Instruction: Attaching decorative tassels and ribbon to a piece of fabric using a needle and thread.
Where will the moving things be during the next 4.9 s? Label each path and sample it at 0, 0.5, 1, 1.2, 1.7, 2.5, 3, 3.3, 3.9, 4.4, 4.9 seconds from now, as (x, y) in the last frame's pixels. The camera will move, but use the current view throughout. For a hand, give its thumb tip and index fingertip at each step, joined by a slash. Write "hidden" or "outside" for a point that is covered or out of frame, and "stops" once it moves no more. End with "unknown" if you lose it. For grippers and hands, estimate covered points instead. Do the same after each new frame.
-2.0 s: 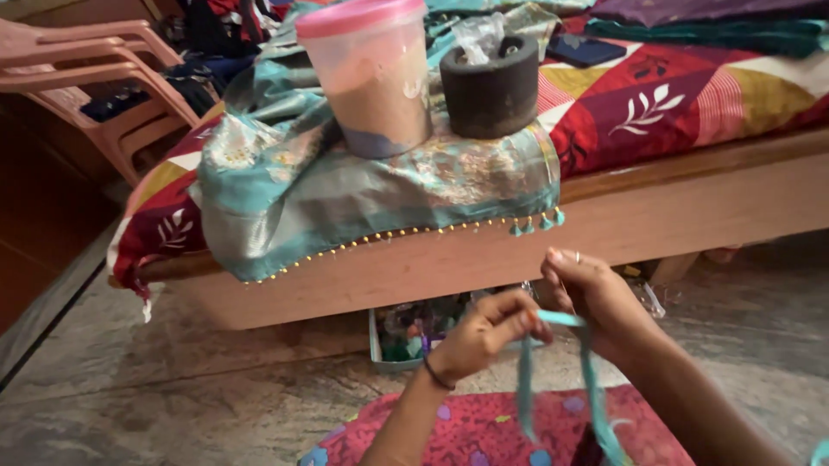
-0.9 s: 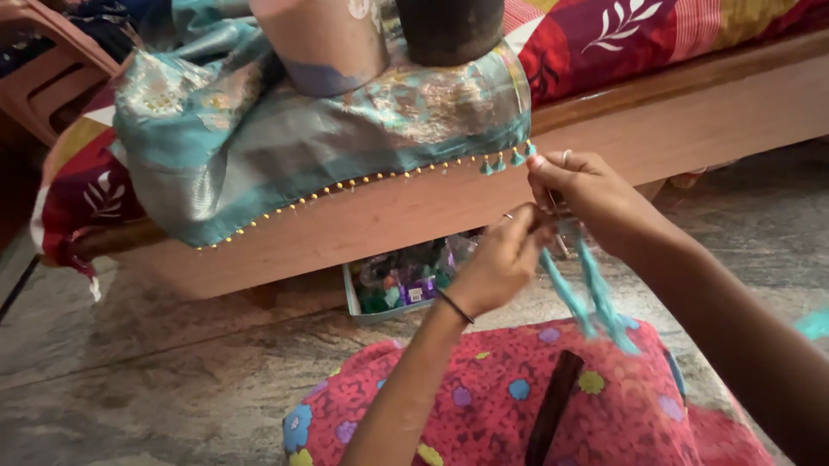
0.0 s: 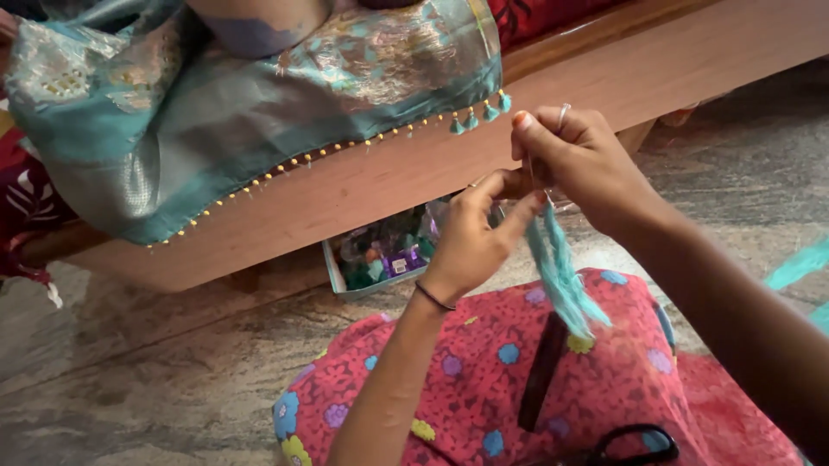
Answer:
turquoise thread bundle on a needle: (557, 265) (560, 214) (636, 274) (589, 310) (583, 309) (583, 307) (584, 313) (588, 316) (586, 319) (581, 316) (579, 316)
brown comb: (541, 371) (550, 359) (591, 365) (670, 317) (584, 359) (586, 336) (615, 297) (657, 268) (638, 273) (660, 277) (607, 318)
left hand: (536, 197)/(538, 187) (576, 151)/(582, 144) (574, 291)/(583, 296) (540, 339)/(547, 341) (539, 350)/(547, 349) (531, 345)/(544, 337) (536, 347)/(550, 339) (552, 356)/(566, 345) (545, 364)/(559, 354) (535, 363)/(547, 355) (523, 370)/(530, 356)
right hand: (522, 120)/(522, 158) (527, 397)/(508, 364) (580, 420)/(602, 424) (655, 371)/(668, 343) (615, 355)/(619, 327) (645, 351)/(630, 327) (620, 321)/(609, 298) (656, 300)/(665, 272) (636, 306)/(643, 296) (642, 309)/(647, 309) (635, 339)/(640, 317)

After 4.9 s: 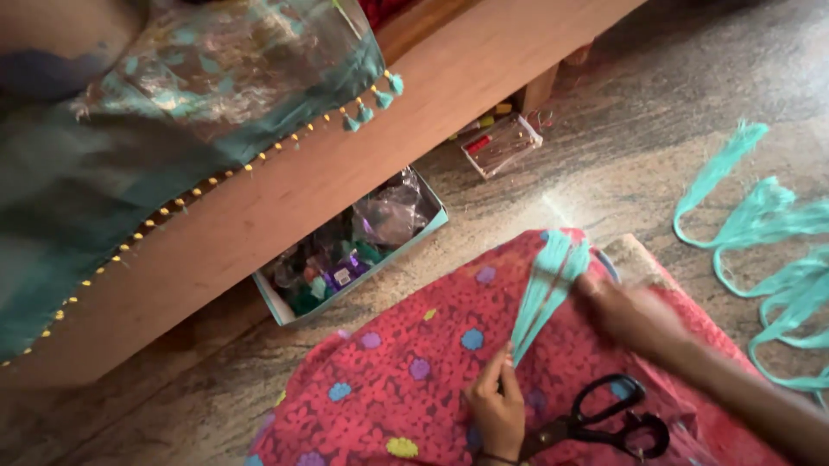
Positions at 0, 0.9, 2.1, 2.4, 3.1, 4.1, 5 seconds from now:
turquoise thread bundle on a needle: (545, 290) (532, 308) (574, 248) (550, 268) (528, 295) (522, 294) (524, 289)
brown comb: (573, 282) (582, 238) (637, 183) (603, 245) (583, 234) (588, 197) (528, 301)
left hand: (504, 362)/(507, 345) (480, 358)/(480, 342) (528, 285)/(523, 263) (506, 297)/(501, 277) (475, 343)/(475, 330) (482, 348)/(481, 332) (482, 350)/(482, 338)
right hand: (604, 294)/(603, 271) (590, 281)/(599, 270) (631, 222)/(632, 216) (614, 284)/(618, 278) (601, 247)/(598, 244) (584, 241)/(593, 230) (549, 317)/(538, 299)

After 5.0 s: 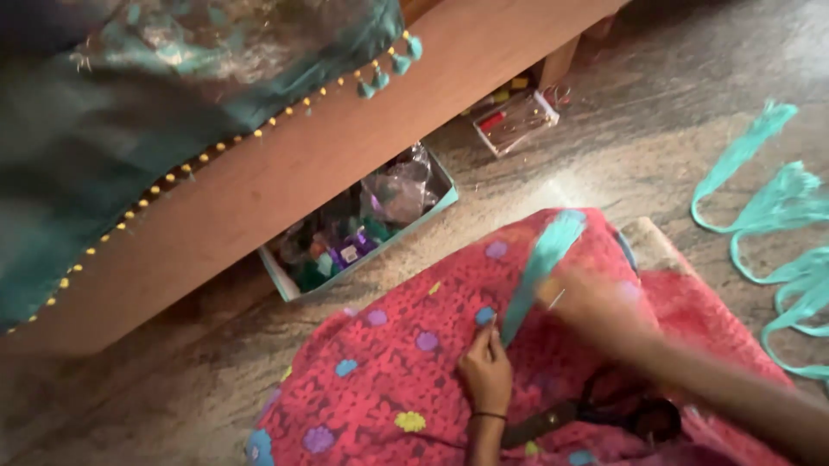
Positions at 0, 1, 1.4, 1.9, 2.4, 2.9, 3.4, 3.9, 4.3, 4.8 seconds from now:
turquoise thread bundle on a needle: (539, 269) (541, 277) (576, 243) (665, 77) (569, 246) (557, 259) (579, 275) (560, 267) (557, 270) (542, 281)
brown comb: (544, 282) (568, 256) (693, 223) (740, 229) (585, 254) (574, 188) (698, 164) (570, 287) (588, 233) (565, 258)
left hand: (495, 331)/(495, 319) (498, 334)/(496, 319) (568, 254)/(575, 261) (622, 40)/(636, 20) (548, 294)/(559, 287) (532, 319)/(544, 315) (519, 321)/(530, 314) (503, 306)/(503, 296) (500, 306)/(496, 289) (492, 334)/(488, 317)
right hand: (566, 298)/(554, 280) (602, 264)/(585, 250) (704, 242)/(706, 238) (742, 231)/(741, 234) (601, 271)/(591, 259) (598, 230)/(595, 218) (676, 212)/(679, 206) (613, 284)/(595, 264) (613, 253)/(603, 240) (613, 261)/(597, 241)

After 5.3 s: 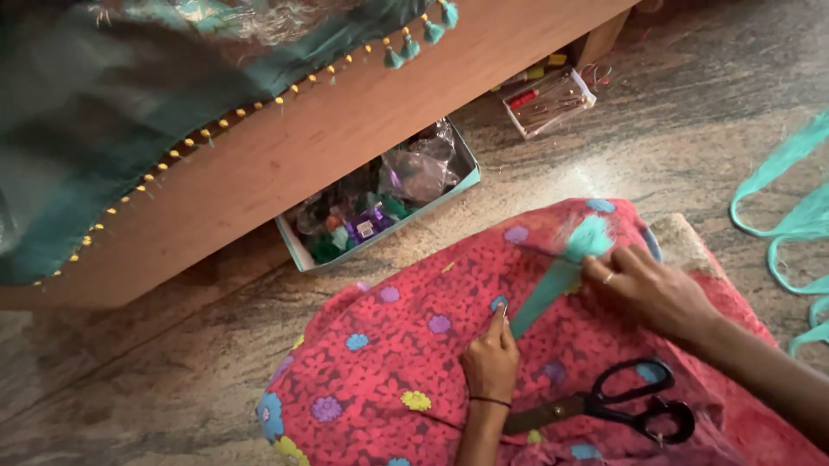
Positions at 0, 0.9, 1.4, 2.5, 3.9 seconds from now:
turquoise thread bundle on a needle: (560, 274) (555, 263) (559, 265) (514, 279) (537, 236)
brown comb: (560, 258) (654, 228) (663, 202) (738, 358) (738, 358)
left hand: (504, 320)/(501, 302) (506, 316)/(503, 299) (509, 320)/(506, 304) (500, 236)/(507, 224) (554, 296)/(551, 296)
right hand: (619, 259)/(605, 244) (669, 245)/(659, 219) (672, 237)/(675, 224) (523, 173)/(505, 180) (503, 93)/(490, 127)

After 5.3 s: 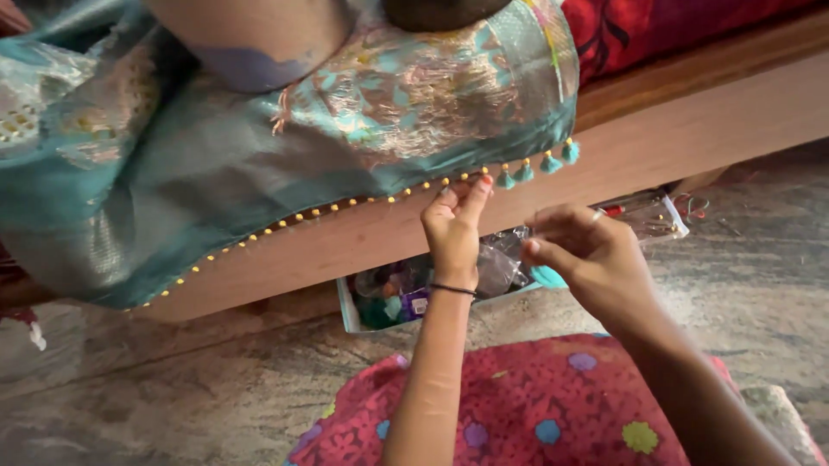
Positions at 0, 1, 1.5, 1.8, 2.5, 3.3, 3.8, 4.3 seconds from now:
turquoise thread bundle on a needle: (548, 276) (518, 242) (517, 246) (513, 248) (508, 253) (495, 269) (498, 272) (535, 295)
teal and gold saree with beaded edge: (291, 149) (291, 149) (286, 156) (284, 155) (287, 154) (287, 159) (236, 147) (225, 126)
left hand: (484, 184)/(483, 180) (483, 206)/(478, 198) (472, 187)/(472, 182) (476, 184)/(477, 180) (484, 226)/(484, 222) (477, 231)/(477, 233) (485, 238)/(488, 217) (477, 185)/(496, 164)
right hand: (534, 247)/(530, 227) (513, 212)/(511, 208) (509, 212)/(506, 209) (506, 213)/(504, 210) (499, 209)/(497, 204) (488, 227)/(490, 215) (495, 227)/(497, 217) (488, 160)/(484, 143)

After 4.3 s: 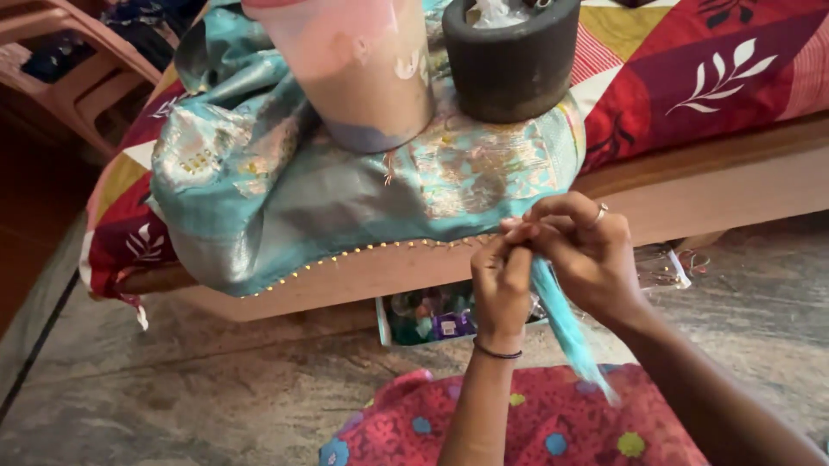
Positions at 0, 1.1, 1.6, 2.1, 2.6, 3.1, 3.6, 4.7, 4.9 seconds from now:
turquoise thread bundle on a needle: (565, 321) (537, 295) (515, 264) (518, 272) (516, 258) (512, 214) (518, 190) (519, 176) (556, 189)
left hand: (526, 241)/(540, 228) (508, 233)/(526, 215) (506, 239)/(526, 243) (510, 223)/(532, 217) (506, 226)/(523, 240) (510, 244)/(528, 254) (519, 258)/(538, 264) (512, 264)/(533, 267) (518, 263)/(528, 244)
right hand: (538, 228)/(536, 218) (519, 209)/(517, 209) (516, 175)/(508, 170) (507, 168)/(498, 163) (513, 168)/(504, 164) (525, 80)/(516, 72) (533, 19)/(525, 32) (545, 1)/(529, 23) (641, 64)/(610, 76)

